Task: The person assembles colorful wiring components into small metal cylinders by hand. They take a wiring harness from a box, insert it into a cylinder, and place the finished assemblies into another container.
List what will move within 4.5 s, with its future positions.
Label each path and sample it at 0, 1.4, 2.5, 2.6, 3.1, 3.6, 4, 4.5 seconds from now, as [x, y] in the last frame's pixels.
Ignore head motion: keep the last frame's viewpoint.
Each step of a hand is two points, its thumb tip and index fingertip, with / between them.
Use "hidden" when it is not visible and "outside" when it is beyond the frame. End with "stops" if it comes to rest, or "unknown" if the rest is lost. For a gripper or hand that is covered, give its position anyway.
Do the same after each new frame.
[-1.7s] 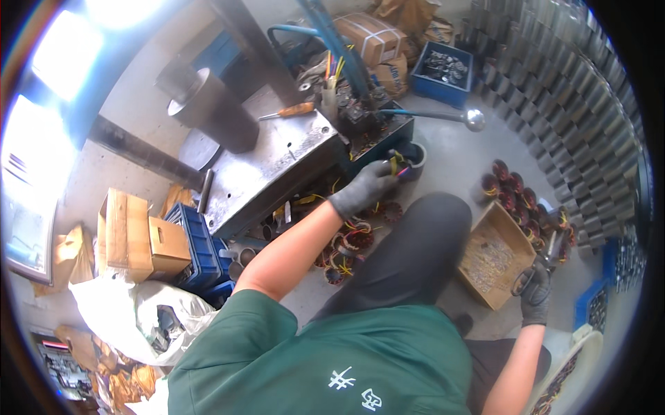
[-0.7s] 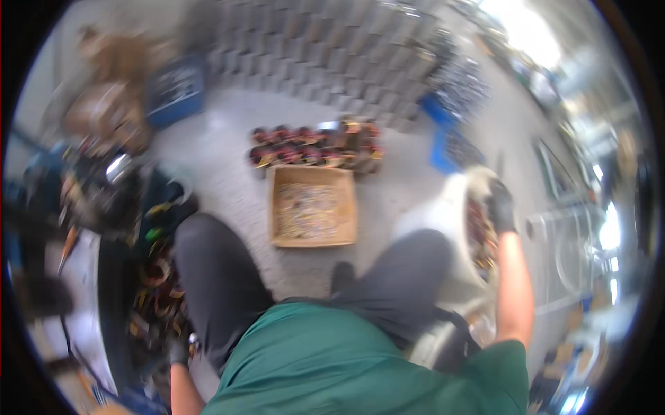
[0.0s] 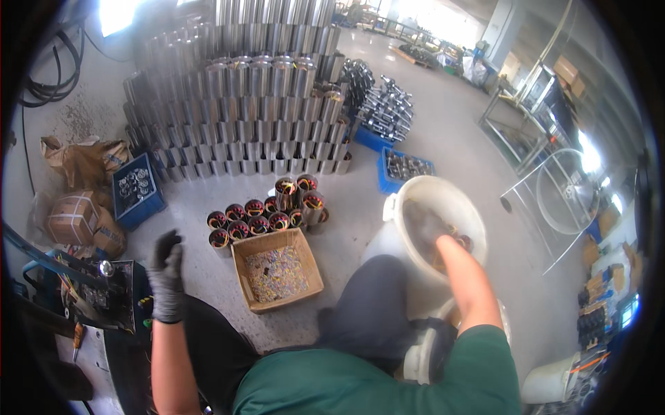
metal scissors: hidden [282, 252] hidden hidden hidden [308, 252] [293, 264] [287, 263]
wound stator with colored wires: hidden [275, 273] [283, 247] [279, 253] [301, 252] [290, 251] [240, 265] [263, 278]
left hand: [179, 246]/[175, 233] [267, 264]/[268, 256] [272, 250]/[268, 238] [277, 255]/[273, 241] [259, 255]/[255, 251] [249, 240]/[258, 243] [256, 253]/[258, 250] [269, 262]/[273, 257]
right hand: [422, 223]/[425, 216] [272, 254]/[267, 263] [284, 258]/[284, 247] [277, 264]/[279, 249] [304, 236]/[300, 235] [292, 252]/[301, 229] [281, 266]/[284, 253] [280, 276]/[279, 267]

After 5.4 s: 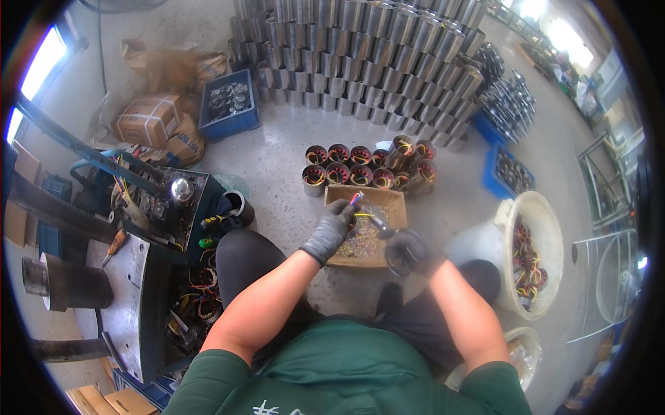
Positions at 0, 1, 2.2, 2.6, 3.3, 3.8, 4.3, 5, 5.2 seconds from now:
metal scissors: [383, 229] [391, 225] hidden hidden [593, 199] [562, 187] [492, 168] [405, 204] [408, 200]
wound stator with colored wires: [344, 223] [352, 229] [195, 288] [219, 350] [230, 349] hidden hidden hidden hidden
wound stator with colored wires: hidden hidden hidden hidden [565, 225] [577, 231] [457, 217] [378, 211] [383, 211]
left hand: [354, 206]/[358, 207] [367, 216]/[368, 217] [201, 272]/[204, 269] [210, 339]/[215, 338] [244, 330]/[246, 331] [232, 346]/[230, 340] [320, 229]/[322, 201] [371, 210]/[369, 207] [364, 217]/[370, 193]
right hand: [393, 240]/[382, 235] [383, 235]/[382, 229] [522, 294]/[525, 277] [530, 234]/[526, 225] [572, 216]/[570, 213] [588, 219]/[582, 217] [480, 192]/[465, 185] [384, 215]/[393, 200] [391, 212]/[399, 199]

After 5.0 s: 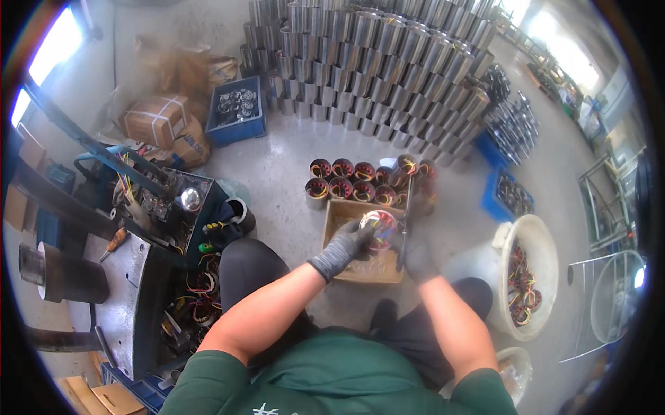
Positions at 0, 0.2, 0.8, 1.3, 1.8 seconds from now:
wound stator with colored wires: [378, 229] [383, 229] [380, 241] stops
left hand: [371, 228]/[369, 224] [364, 234]/[372, 211] [374, 250]/[379, 228] [371, 251]/[376, 244] [363, 223]/[363, 219]

